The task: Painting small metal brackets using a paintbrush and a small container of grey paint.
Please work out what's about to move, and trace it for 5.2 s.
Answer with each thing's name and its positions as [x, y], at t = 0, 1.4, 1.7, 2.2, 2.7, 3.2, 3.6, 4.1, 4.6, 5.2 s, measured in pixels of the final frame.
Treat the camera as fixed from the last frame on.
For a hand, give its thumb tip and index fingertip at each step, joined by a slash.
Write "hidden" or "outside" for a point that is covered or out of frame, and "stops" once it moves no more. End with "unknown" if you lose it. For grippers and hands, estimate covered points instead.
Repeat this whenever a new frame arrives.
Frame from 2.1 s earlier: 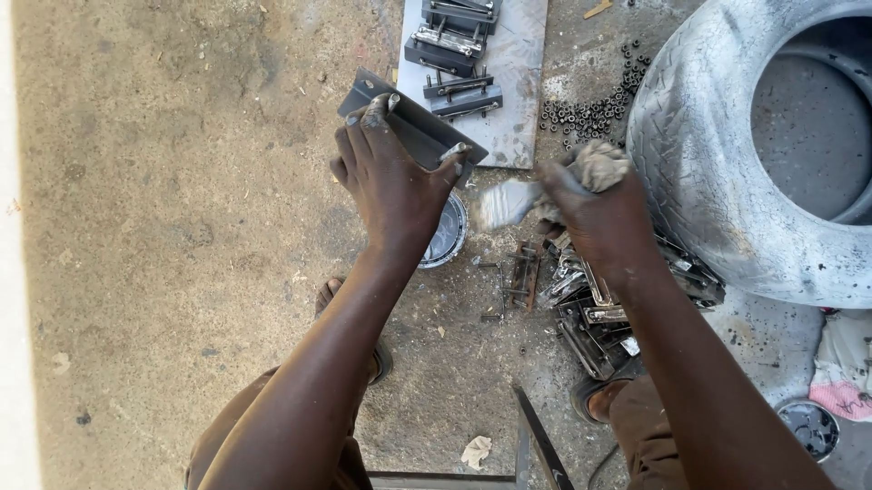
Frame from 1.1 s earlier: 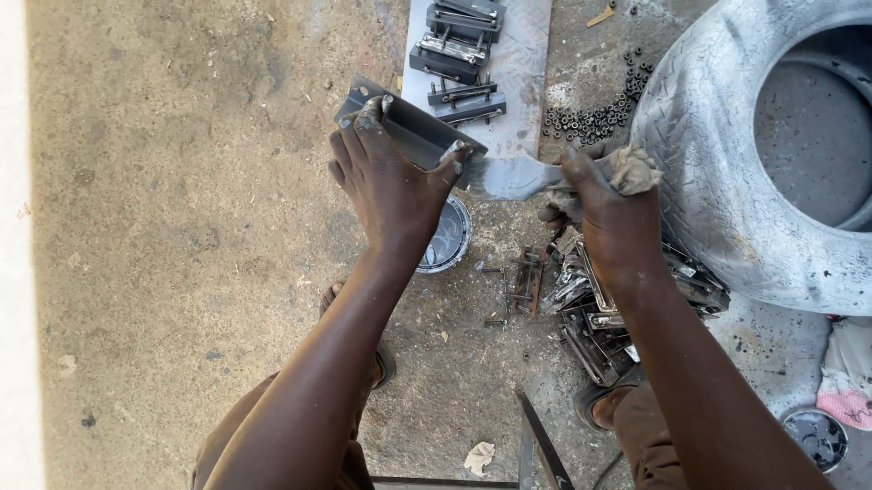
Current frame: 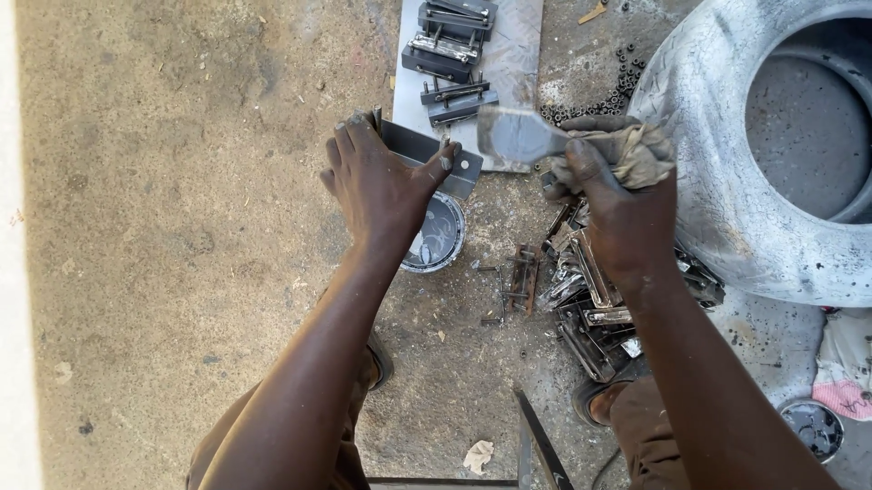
grey metal angle bracket: [424, 154] [415, 150] [417, 147] [415, 173] [429, 185] [443, 194] [441, 194] [445, 202] stops
paintbrush with rag-wrapped handle: [559, 143] [541, 166] [525, 162] [570, 144] [560, 132] [563, 139] [565, 133] [536, 166] [556, 161] [595, 122]
left hand: [466, 144]/[378, 138] [454, 135]/[365, 129] [449, 130]/[365, 125] [390, 125]/[391, 185] [412, 135]/[429, 194] [432, 148]/[437, 204] [431, 144]/[435, 200] [436, 146]/[440, 210] [440, 148]/[440, 208] [435, 152]/[464, 215]
right hand: [573, 144]/[570, 130] [549, 176]/[544, 155] [540, 177]/[533, 157] [582, 169]/[581, 138] [570, 159]/[571, 130] [569, 159]/[570, 133] [570, 156]/[570, 132] [545, 179]/[536, 160] [569, 167]/[562, 155] [616, 127]/[620, 108]

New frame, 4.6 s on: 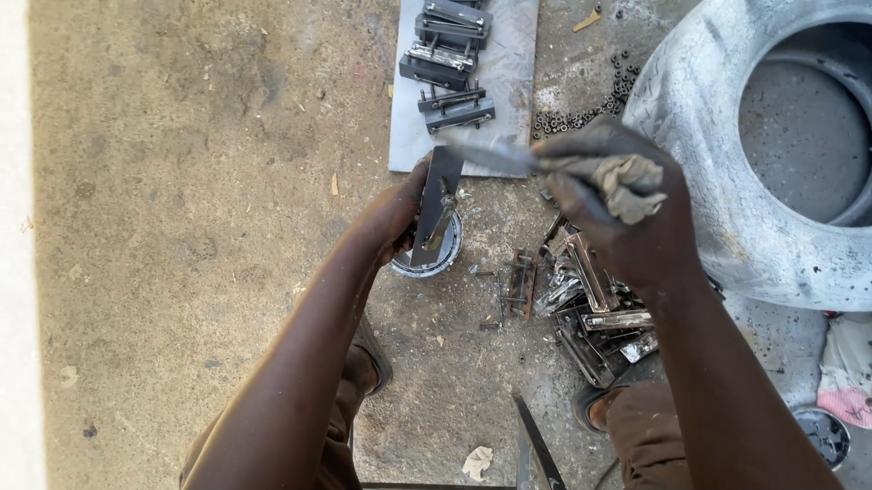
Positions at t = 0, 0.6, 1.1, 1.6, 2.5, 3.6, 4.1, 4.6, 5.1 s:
grey metal angle bracket: [437, 204] [441, 209] [438, 203] [438, 202] [441, 201] [449, 286] [456, 276] [455, 258] [454, 219]
paintbrush with rag-wrapped handle: [538, 165] [575, 127] [571, 124] [602, 113] [562, 122] [540, 228] [564, 217] [637, 107] [551, 143]
left hand: [431, 154]/[432, 213] [427, 158]/[456, 220] [423, 153]/[448, 207] [424, 151]/[448, 204] [421, 146]/[453, 204] [496, 234]/[463, 269] [490, 235]/[452, 271] [478, 211]/[450, 256] [448, 165]/[457, 225]
right hand: [551, 170]/[544, 159] [595, 131]/[599, 113] [581, 135]/[583, 119] [665, 106]/[628, 108] [628, 131]/[586, 114] [611, 211]/[586, 185] [628, 205]/[605, 178] [684, 137]/[706, 91] [595, 158]/[611, 123]

